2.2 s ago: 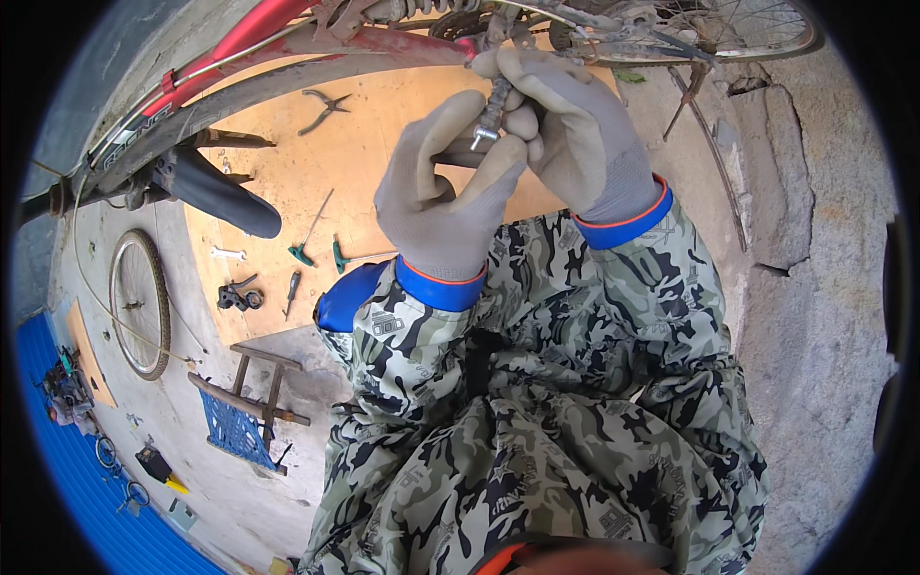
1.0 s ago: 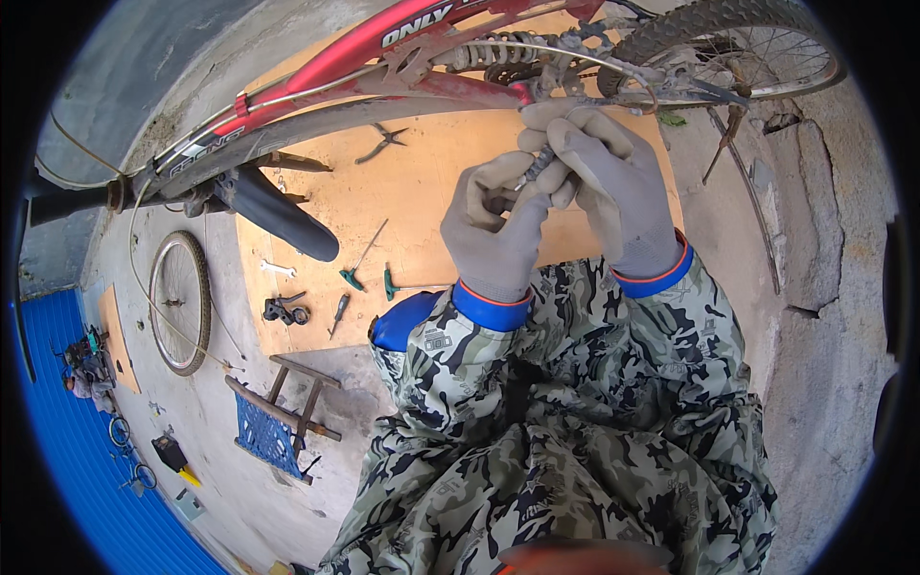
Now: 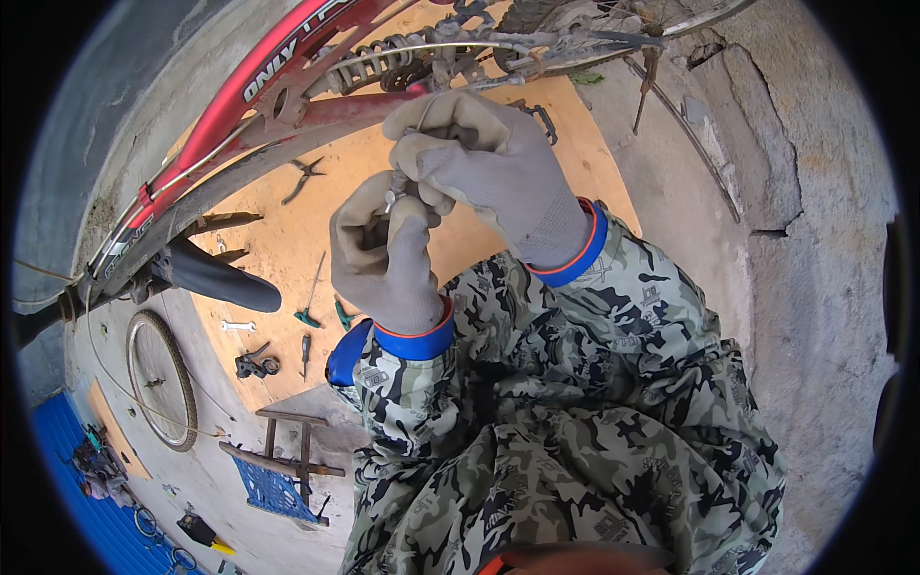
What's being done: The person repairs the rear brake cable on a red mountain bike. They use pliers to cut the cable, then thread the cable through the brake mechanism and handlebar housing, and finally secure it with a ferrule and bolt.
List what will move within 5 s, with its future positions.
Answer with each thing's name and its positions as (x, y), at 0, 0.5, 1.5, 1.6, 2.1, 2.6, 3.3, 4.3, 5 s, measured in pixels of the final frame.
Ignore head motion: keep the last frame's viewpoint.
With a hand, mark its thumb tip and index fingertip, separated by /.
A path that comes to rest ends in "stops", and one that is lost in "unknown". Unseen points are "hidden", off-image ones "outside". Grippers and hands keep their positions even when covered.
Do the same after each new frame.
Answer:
white brake cable with ribbed rubber boot: (410, 158) (396, 161) (453, 106) (454, 114) (428, 166) (289, 89) (307, 84) (199, 183) (140, 234)
left hand: (403, 203)/(387, 181) (388, 202)/(377, 181) (423, 197)/(412, 172) (419, 199)/(409, 172) (442, 202)/(436, 179) (260, 195)/(266, 172) (174, 200)/(152, 187) (207, 305)/(170, 308) (194, 419)/(186, 410)
right hand: (420, 151)/(397, 126) (414, 182)/(388, 149) (437, 135)/(414, 128) (426, 148)/(410, 139) (469, 76)/(417, 114) (467, 96)/(419, 100) (444, 130)/(432, 149) (532, 146)/(575, 151) (413, 81)/(401, 39)

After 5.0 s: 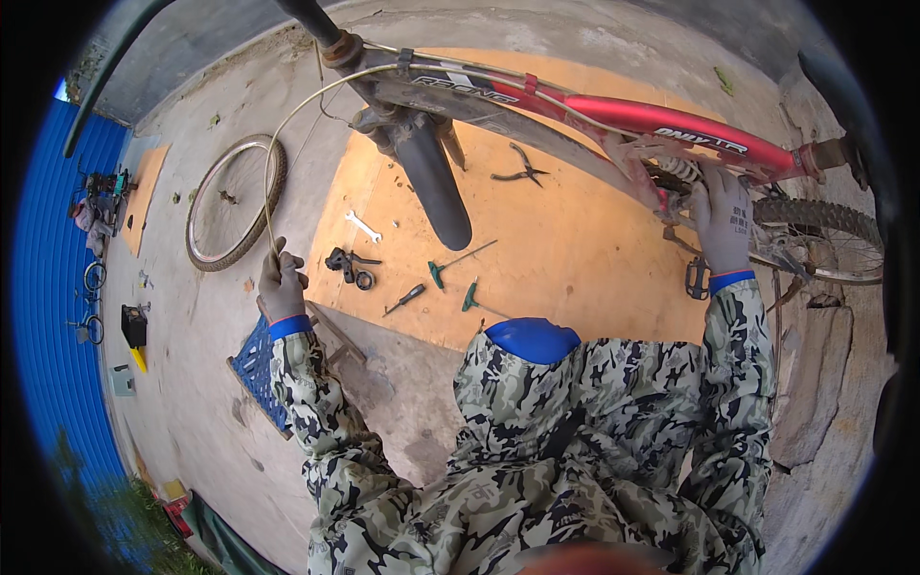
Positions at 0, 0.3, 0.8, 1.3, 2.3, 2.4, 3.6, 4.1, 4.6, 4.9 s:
white brake cable with ribbed rubber boot: (532, 95) (590, 108) (565, 110) (507, 107) (561, 118) (561, 115) (655, 150) (540, 96) (508, 84) (503, 85)
left hand: (285, 256)/(280, 243) (289, 234)/(245, 215) (510, 102)/(507, 57) (509, 106)/(498, 60) (519, 99)/(510, 51) (515, 99)/(506, 51) (491, 115)/(500, 75) (369, 77)/(367, 62) (303, 95)/(304, 83) (301, 93)/(300, 84)
right hand: (696, 185)/(704, 159) (687, 169)/(691, 153) (673, 163)/(680, 162) (740, 350)/(738, 358) (762, 372)/(763, 382) (760, 368)/(764, 376) (704, 204)/(704, 191) (698, 188)/(695, 173) (681, 161)/(682, 162) (685, 165)/(687, 160)

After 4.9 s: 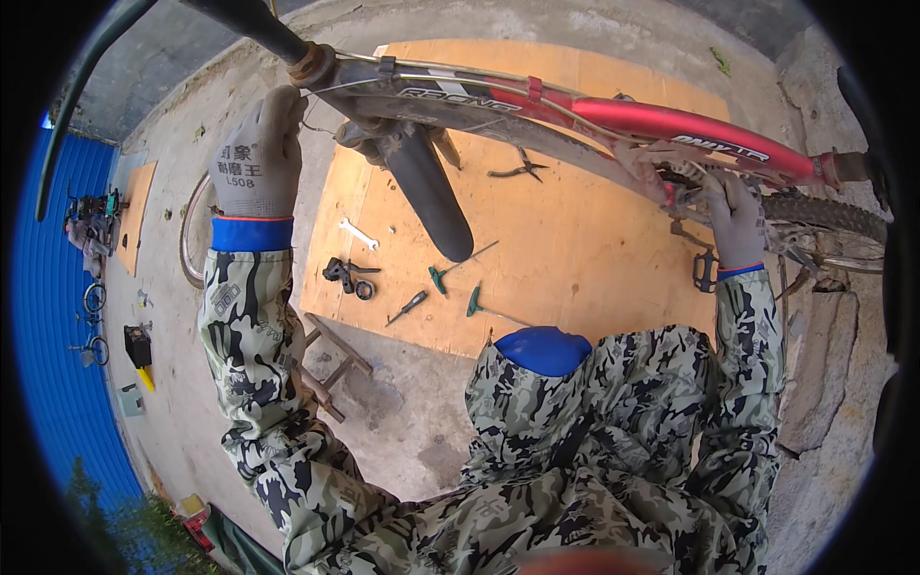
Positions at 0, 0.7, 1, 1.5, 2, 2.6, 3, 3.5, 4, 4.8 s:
white brake cable with ribbed rubber boot: (535, 99) (409, 70) (416, 70) (475, 43) (428, 70) (435, 69) (412, 49) (443, 47) (648, 118) (623, 103)
left hand: (296, 105)/(294, 95) (331, 124)/(324, 134) (360, 93)/(349, 106) (454, 49)/(455, 80) (334, 49)/(366, 31) (409, 113)/(440, 123) (362, 79)/(377, 95) (344, 89)/(390, 83) (431, 26)/(442, 37) (291, 11)/(304, 64)
right hand: (711, 182)/(711, 174) (438, 77)/(446, 67) (447, 77)/(448, 70) (486, 53)/(504, 43) (454, 74)/(458, 54) (468, 78)/(474, 56) (460, 57)/(466, 43) (495, 72)/(494, 50) (718, 197)/(720, 190) (732, 192)/(736, 185)

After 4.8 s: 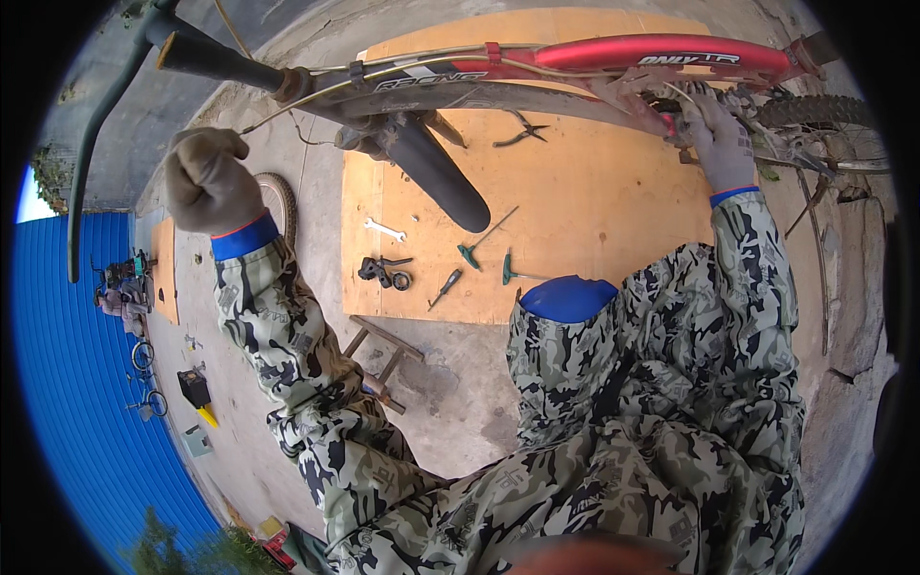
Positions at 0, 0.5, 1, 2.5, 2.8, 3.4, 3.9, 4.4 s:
white brake cable with ribbed rubber boot: (492, 59) (545, 63) (531, 68) (675, 99) (738, 165) (712, 161) (709, 163) (735, 183)
left hand: (194, 137)/(229, 150) (112, 184)/(155, 203) (137, 217)/(153, 227) (491, 217)/(481, 193) (739, 182)/(731, 170) (718, 170)/(725, 156) (724, 181)/(723, 165) (723, 158)/(740, 172)
right hand: (681, 97)/(686, 90) (729, 188)/(728, 189) (673, 113)/(672, 99) (738, 165)/(724, 153) (768, 225)/(758, 200) (741, 205)/(737, 181) (729, 201)/(728, 178) (754, 204)/(749, 197)

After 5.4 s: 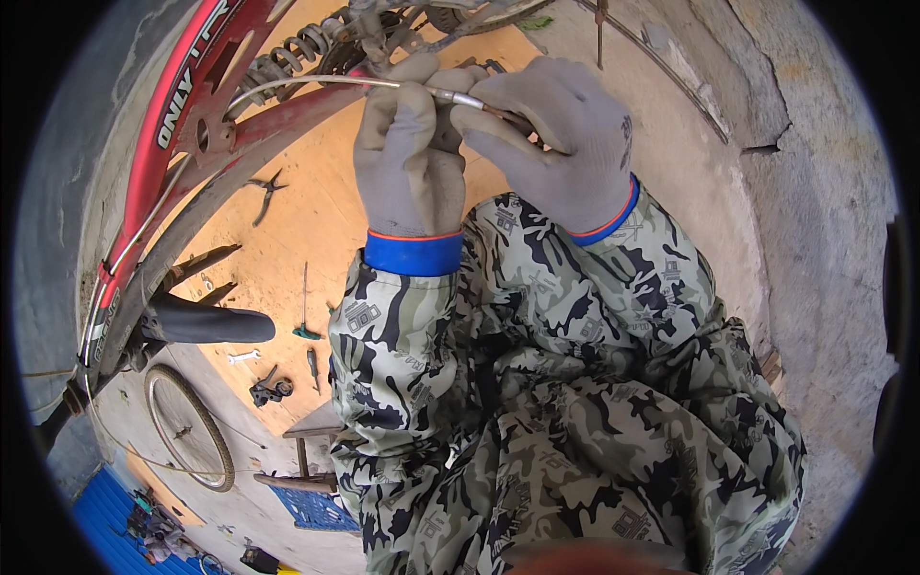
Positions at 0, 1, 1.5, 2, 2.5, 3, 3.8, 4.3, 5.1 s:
white brake cable with ribbed rubber boot: (448, 95) (457, 83) (522, 139) (507, 135) (478, 146) (445, 149) (445, 136) (452, 147) (446, 169)
left hand: (407, 90)/(425, 63) (412, 73)/(432, 61) (430, 107)/(480, 114) (475, 183)/(467, 152) (449, 176)/(445, 163) (427, 174)/(418, 155) (376, 174)/(382, 115) (437, 179)/(431, 143) (448, 186)/(407, 155)
right hand: (472, 120)/(477, 89) (511, 92)/(492, 114) (571, 30)/(498, 22) (570, 25)/(491, 7) (541, 109)/(514, 22) (478, 159)/(447, 128) (488, 149)/(466, 118) (488, 158)/(464, 145) (483, 177)/(453, 155)

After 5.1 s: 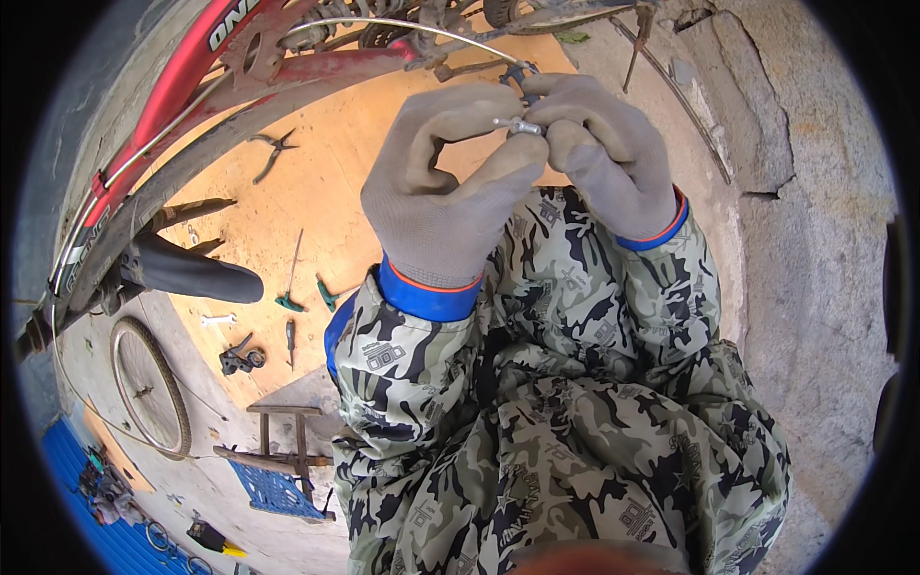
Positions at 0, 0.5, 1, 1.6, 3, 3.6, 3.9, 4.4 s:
white brake cable with ribbed rubber boot: (529, 128) (510, 114) (486, 109) (494, 112) (145, 165) (75, 448) hidden (127, 516)
left hand: (526, 145)/(501, 103) (443, 102)/(450, 101) (394, 95)/(428, 88) (397, 108)/(439, 89) (232, 355)/(200, 270) outside unknown
right hand: (563, 143)/(534, 118) (537, 145)/(526, 62) (545, 131)/(541, 97) (543, 126)/(546, 99) (471, 198)/(491, 191) (457, 205)/(464, 183) (299, 338)/(242, 282) unknown

